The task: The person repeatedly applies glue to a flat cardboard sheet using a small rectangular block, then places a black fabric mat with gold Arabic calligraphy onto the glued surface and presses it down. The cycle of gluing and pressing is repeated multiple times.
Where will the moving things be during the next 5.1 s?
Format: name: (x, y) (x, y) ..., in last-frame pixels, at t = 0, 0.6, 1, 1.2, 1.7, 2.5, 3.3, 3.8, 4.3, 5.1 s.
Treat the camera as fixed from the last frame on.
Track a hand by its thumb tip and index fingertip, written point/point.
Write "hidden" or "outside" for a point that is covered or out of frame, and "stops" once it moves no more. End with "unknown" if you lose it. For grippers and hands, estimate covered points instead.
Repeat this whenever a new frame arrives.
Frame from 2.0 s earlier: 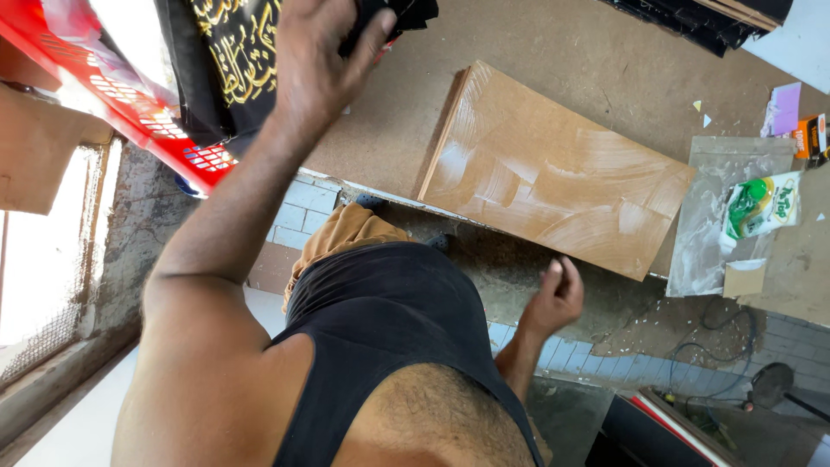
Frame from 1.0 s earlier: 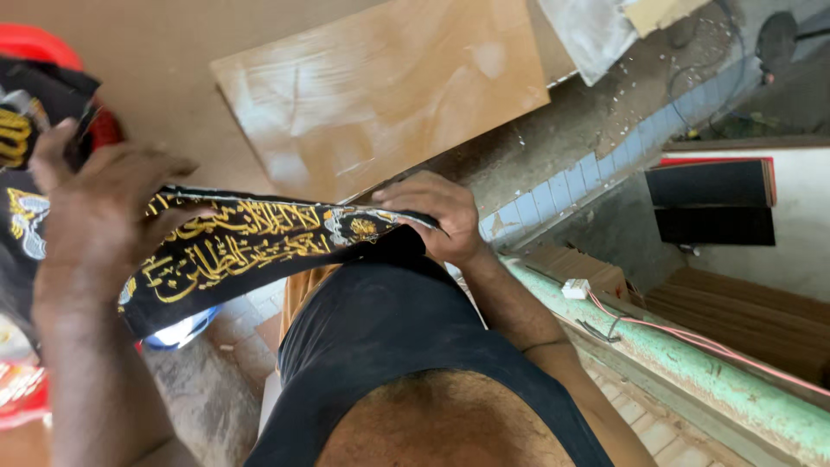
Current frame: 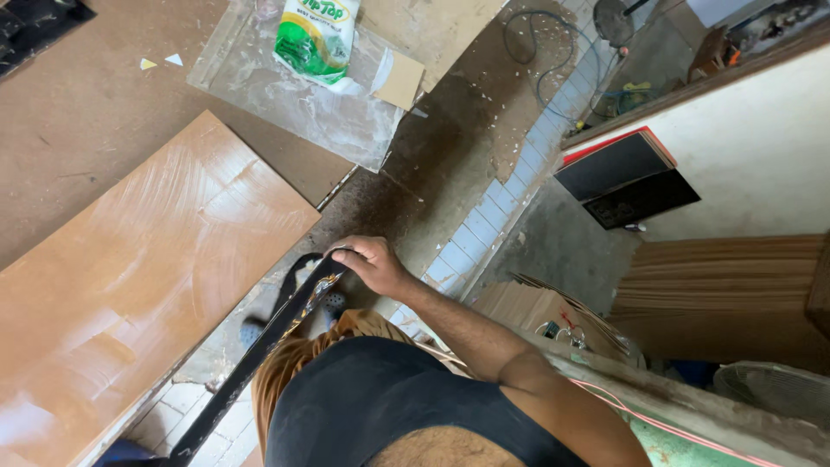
black fabric mat with gold calligraphy: (246, 370) (180, 341) (149, 278) (148, 273) (148, 273) (176, 253) (181, 242) (185, 240) (190, 249) (164, 252)
left hand: (84, 451)/(77, 440) outside outside outside outside outside outside (8, 371)/(1, 380) outside/(2, 380) outside
right hand: (336, 252)/(329, 250) (326, 182)/(327, 181) (249, 118)/(255, 118) (246, 114)/(251, 113) (244, 112)/(254, 114) (259, 105)/(278, 111) (273, 93)/(294, 101) (279, 92)/(297, 102) unknown

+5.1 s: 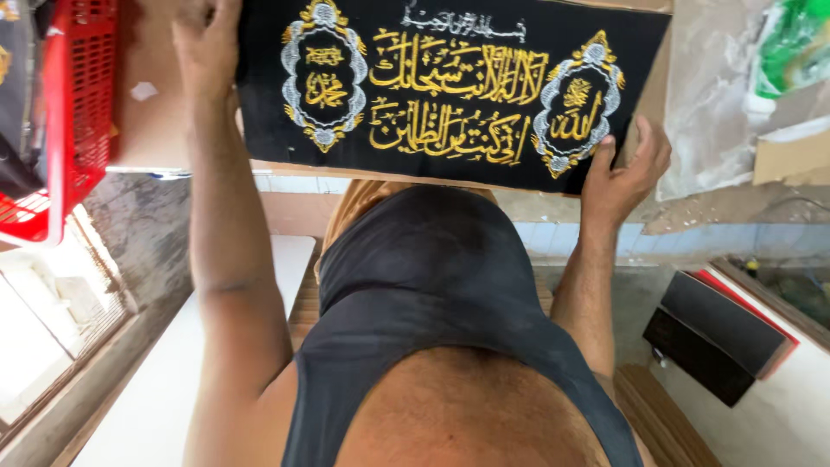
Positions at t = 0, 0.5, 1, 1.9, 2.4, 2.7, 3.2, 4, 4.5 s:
left hand: outside/(228, 16) outside/(225, 21) (272, 145)/(263, 157) (264, 155)/(258, 158) (258, 159)/(248, 162) (268, 149)/(247, 128) outside/(225, 10) outside (242, 12)/outside
right hand: (607, 140)/(637, 120) (567, 109)/(600, 83) (576, 103)/(602, 78) (577, 105)/(607, 79) (573, 98)/(601, 71) (577, 101)/(607, 76) (583, 111)/(614, 86) (581, 111)/(625, 83) (578, 101)/(635, 68)

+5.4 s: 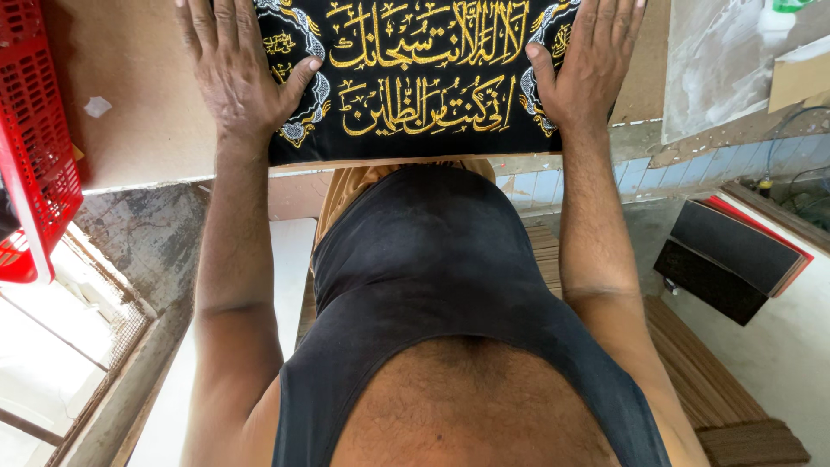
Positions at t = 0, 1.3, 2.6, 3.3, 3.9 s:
black fabric mat with gold calligraphy: (421, 54) (421, 54) (421, 54) (421, 54) (377, 37)
right hand: (532, 44)/outside (556, 8)/outside (494, 23)/outside (406, 26)/outside (238, 33)/outside

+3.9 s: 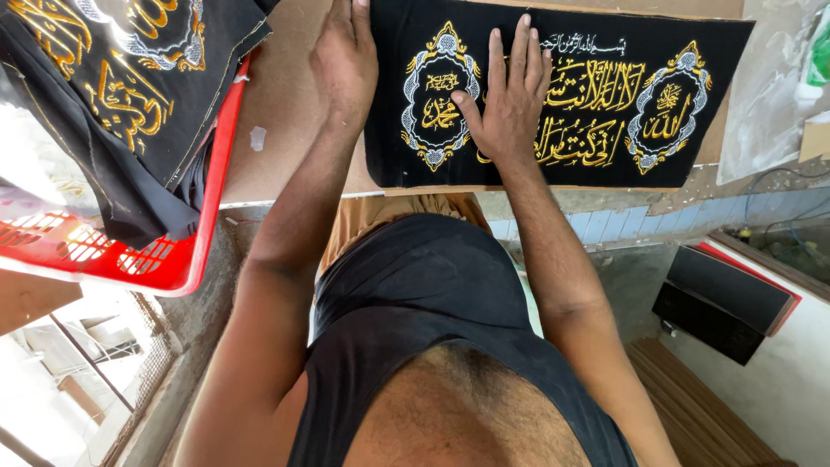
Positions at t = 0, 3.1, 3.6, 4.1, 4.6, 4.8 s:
black fabric mat with gold calligraphy: (551, 101) (555, 93) (588, 85) stops
left hand: (363, 1)/outside (370, 99)/(359, 110) (349, 108)/(350, 107) (574, 111)/(551, 58) (418, 101)/(361, 60) (421, 102)/(368, 66)

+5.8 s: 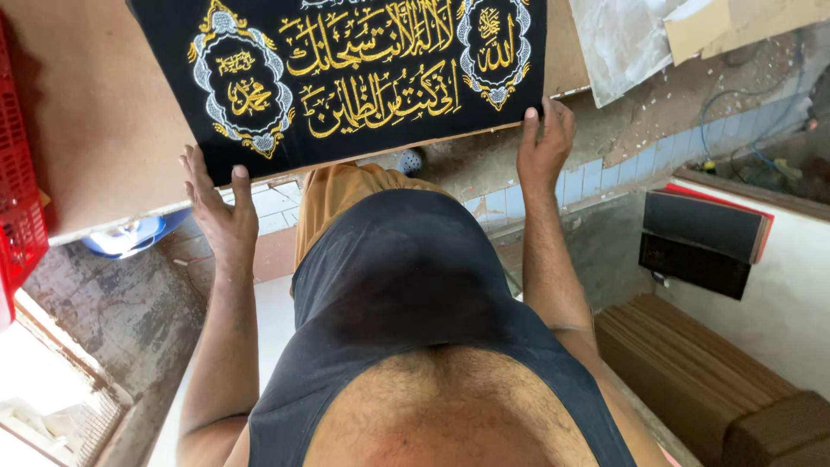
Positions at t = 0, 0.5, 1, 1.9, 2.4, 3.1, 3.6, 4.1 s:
black fabric mat with gold calligraphy: (363, 58) (362, 109) (376, 119) hidden hidden hidden hidden hidden
glue-coated cardboard sheet: (363, 61) (361, 109) (375, 116) hidden hidden hidden hidden hidden
plain tan cardboard sheet: hidden hidden outside outside outside outside (431, 14) (424, 35)
small rectangular glue spreader block: (699, 29) (699, 29) (699, 29) (699, 29) (699, 29) (699, 29) (728, 27) (674, 13)
left hand: (239, 171)/(194, 151) (236, 222)/(208, 229) (340, 197)/(341, 198) unknown
right hand: (528, 111)/(541, 95) (532, 129)/(533, 123) (541, 139)/(537, 124) (572, 129)/(557, 113) (580, 136)/(562, 128) (722, 71)/(707, 75) (734, 28)/(729, 30) (714, 22)/outside

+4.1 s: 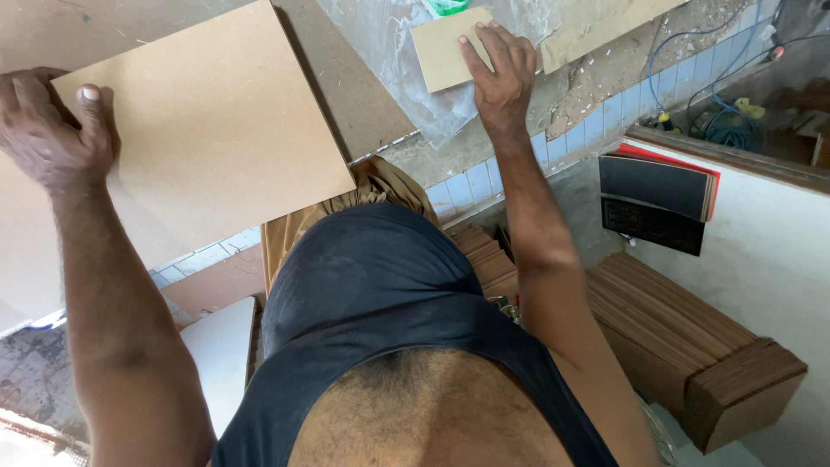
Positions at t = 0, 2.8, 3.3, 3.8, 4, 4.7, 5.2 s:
plain tan cardboard sheet: (162, 153) hidden (83, 160) (98, 154) (98, 146) (125, 147) (93, 143)
small rectangular glue spreader block: (454, 49) (142, 239) (259, 188) (186, 202) (157, 208) (90, 191) (67, 226)
right hand: (484, 60)/(464, 41) (162, 257)/(162, 247) (270, 208)/(276, 195) unknown

